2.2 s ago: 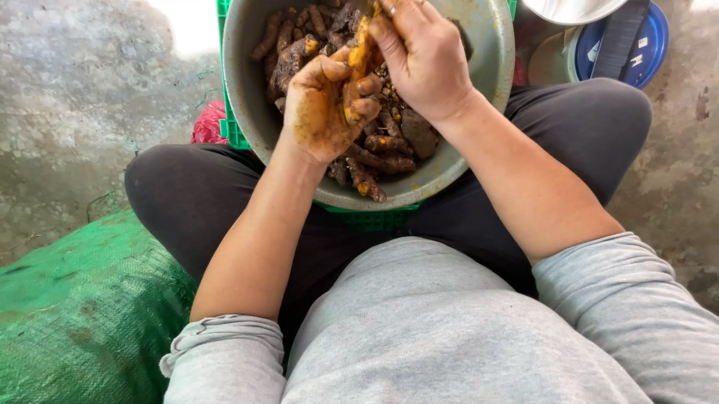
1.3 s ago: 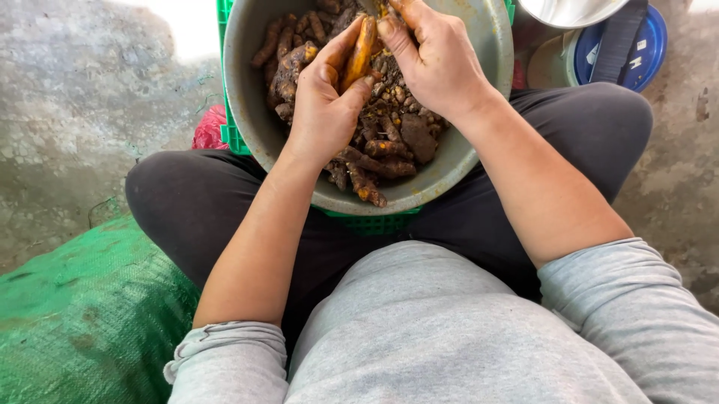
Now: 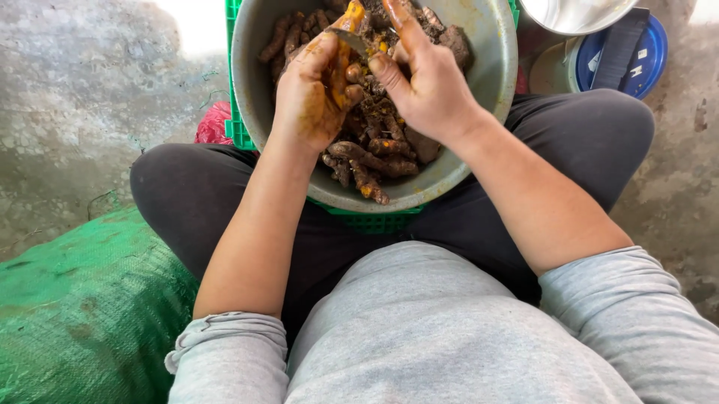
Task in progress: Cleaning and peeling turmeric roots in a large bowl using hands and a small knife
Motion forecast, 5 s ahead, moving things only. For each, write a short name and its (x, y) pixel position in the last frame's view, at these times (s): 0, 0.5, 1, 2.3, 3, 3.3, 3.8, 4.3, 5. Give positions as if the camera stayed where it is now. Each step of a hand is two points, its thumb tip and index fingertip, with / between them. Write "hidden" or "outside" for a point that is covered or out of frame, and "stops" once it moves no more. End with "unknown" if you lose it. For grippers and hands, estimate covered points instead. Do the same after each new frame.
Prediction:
small knife: (362, 46) (361, 47) hidden (441, 48) (409, 56) (406, 32) (431, 29) (405, 28) (419, 23)
peeled orange turmeric root: (343, 50) (349, 66) (355, 78) outside outside outside outside outside hidden
large knobby turmeric clump: (297, 65) (297, 65) (297, 65) hidden (308, 57) (306, 43) (373, 45) (364, 42) (389, 47)
left hand: (335, 37)/(346, 26) (343, 48)/(369, 49) (351, 58)/(365, 52) (358, 16)/(352, 1) (327, 61)/(301, 41) (293, 15)/(297, 3) (365, 19)/(359, 41) outside/(317, 34) (377, 5)/(355, 55)
right hand: (372, 62)/outside (372, 67)/(381, 1) (384, 37)/(378, 7) (436, 70)/(440, 53) (415, 70)/(429, 80) (414, 53)/(415, 57) (386, 36)/(399, 1) (374, 39)/(381, 38) (394, 17)/(394, 37)

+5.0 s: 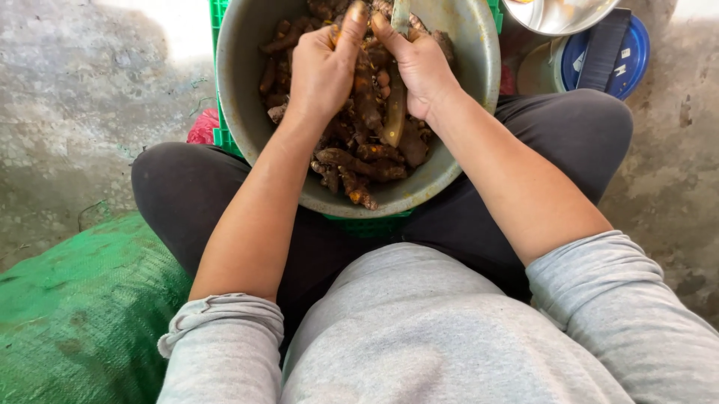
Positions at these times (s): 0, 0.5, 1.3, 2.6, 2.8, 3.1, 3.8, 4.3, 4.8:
small knife: (400, 28) (429, 26) (408, 24) (390, 54) (407, 30) (403, 31) (365, 32) (356, 44) (347, 55)
large knobby turmeric clump: (365, 54) (338, 35) (350, 28) stops
brown finger-shaped turmeric root: hidden hidden hidden (345, 80) (348, 55) (352, 23) (334, 31) (314, 40) (321, 48)
left hand: (357, 11)/(337, 61) (317, 26)/outside (309, 26)/(328, 20) (345, 52)/(347, 64) (337, 26)/(349, 36) (337, 11)/(350, 3) outside outside (305, 0)/(323, 3)
right hand: (374, 23)/(377, 41) (409, 35)/(411, 34) (418, 35)/(406, 28) (362, 83)/(365, 59) (372, 53)/(385, 49) (375, 39)/(382, 40) (366, 50)/(387, 58) (359, 80)/(367, 90) (355, 74)/(361, 85)

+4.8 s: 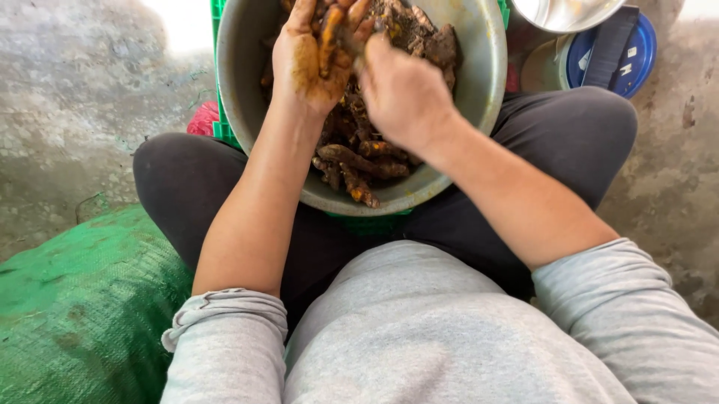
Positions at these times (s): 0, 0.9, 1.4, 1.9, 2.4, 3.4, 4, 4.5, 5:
small knife: (355, 47) (352, 37) (352, 49) (376, 38) (387, 42) (373, 19) (362, 44) (353, 43) (355, 40)
brown finger-shaped turmeric root: (328, 39) (326, 46) (329, 56) (341, 49) (352, 45) (360, 37) stops
left hand: outside outside/(329, 2) outside outside/(337, 7) outside (351, 18)/(360, 16) (356, 33)/(361, 33) stops
right hand: (363, 67)/(368, 79) (363, 60)/(364, 70) (364, 60)/(369, 68) (348, 65)/(356, 63) (355, 67)/(364, 52) (378, 40)/(378, 15) (359, 55)/outside (361, 57)/outside (363, 52)/outside

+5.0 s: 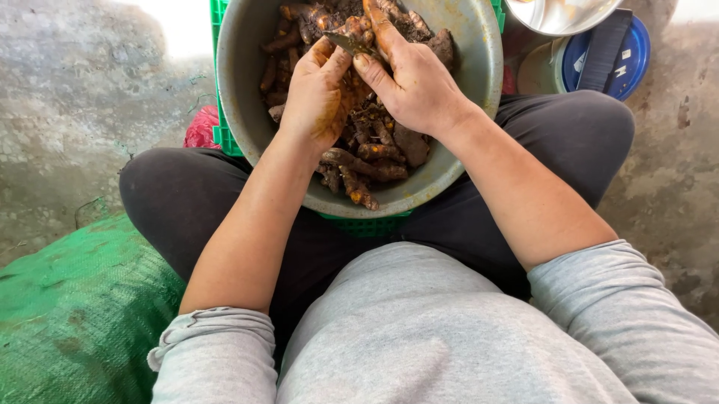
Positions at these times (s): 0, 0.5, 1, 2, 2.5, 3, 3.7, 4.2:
small knife: (353, 47) (363, 35) (367, 34) (395, 35) (375, 21) (372, 27) (366, 62) (360, 53)
brown finger-shaped turmeric root: (356, 44) (356, 35) (340, 36) (354, 60) (342, 42) (347, 50) (343, 65) (339, 52)
left hand: (351, 40)/(357, 35) (355, 41)/(360, 22) (329, 34)/(344, 23) (350, 54)/(362, 45) (330, 25)/(348, 16) (324, 20)/(356, 14) (280, 15)/(361, 15) (300, 17)/(347, 4)
right hand: (361, 59)/outside (371, 47)/(358, 18) (373, 54)/outside (389, 41)/(378, 13) (379, 33)/(391, 46) (359, 47)/(383, 43) (331, 89)/(348, 60) (349, 61)/(339, 70)

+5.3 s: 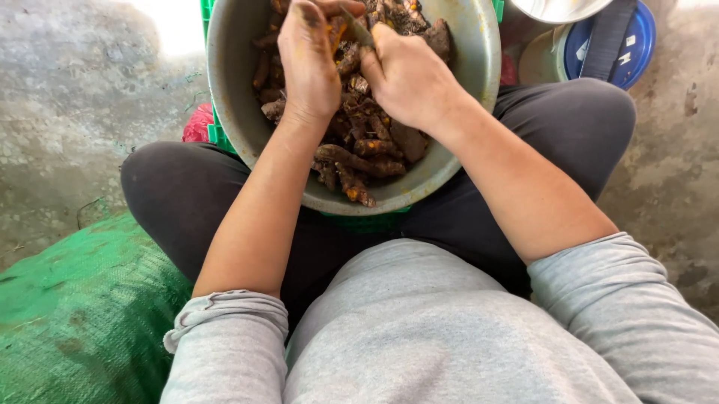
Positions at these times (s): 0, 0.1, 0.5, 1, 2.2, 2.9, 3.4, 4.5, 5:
small knife: (362, 34) (352, 54) (344, 66) (353, 35) (366, 42) (351, 36) (340, 68) (357, 37) (339, 73)
brown finger-shaped turmeric root: (336, 34) (340, 33) (329, 29) (332, 43) (341, 38) (326, 33) (320, 33) (332, 36) (329, 37)
left hand: (304, 19)/(354, 5) (310, 18)/outside (293, 17)/outside (291, 21)/(351, 8) (279, 9)/outside (258, 11)/(320, 5) (258, 1)/(323, 3) (285, 12)/(342, 9) (279, 7)/(344, 11)
right hand: (362, 59)/(366, 82) (358, 81)/(360, 96) (355, 84)/(366, 95) (358, 64)/(359, 80) (338, 44)/(349, 63) (347, 52)/(352, 62) (345, 81)/(351, 83) (355, 64)/(358, 75) (343, 86)/(346, 90)

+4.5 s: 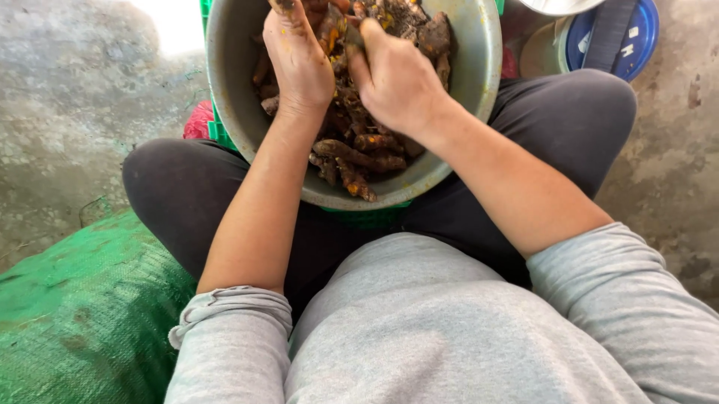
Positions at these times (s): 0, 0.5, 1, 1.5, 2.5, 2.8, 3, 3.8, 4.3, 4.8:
small knife: (354, 33) (336, 69) (335, 48) (365, 42) (367, 7) (364, 8) (357, 15) (335, 49) (361, 14) (361, 26)
left hand: (281, 7)/(339, 5) (275, 2)/(340, 6) (256, 14)/outside (321, 31)/outside (251, 4)/outside (259, 2)/outside (265, 3)/outside outside/(328, 2) (276, 1)/outside (294, 6)/(346, 6)
right hand: (352, 59)/(355, 71) (341, 82)/(344, 86) (343, 77)/(340, 74) (340, 45)/(346, 61) (365, 18)/outside (361, 21)/(361, 16) (355, 28)/(366, 43) (343, 66)/(344, 65) (357, 37)/(352, 26) (365, 53)/(365, 56)

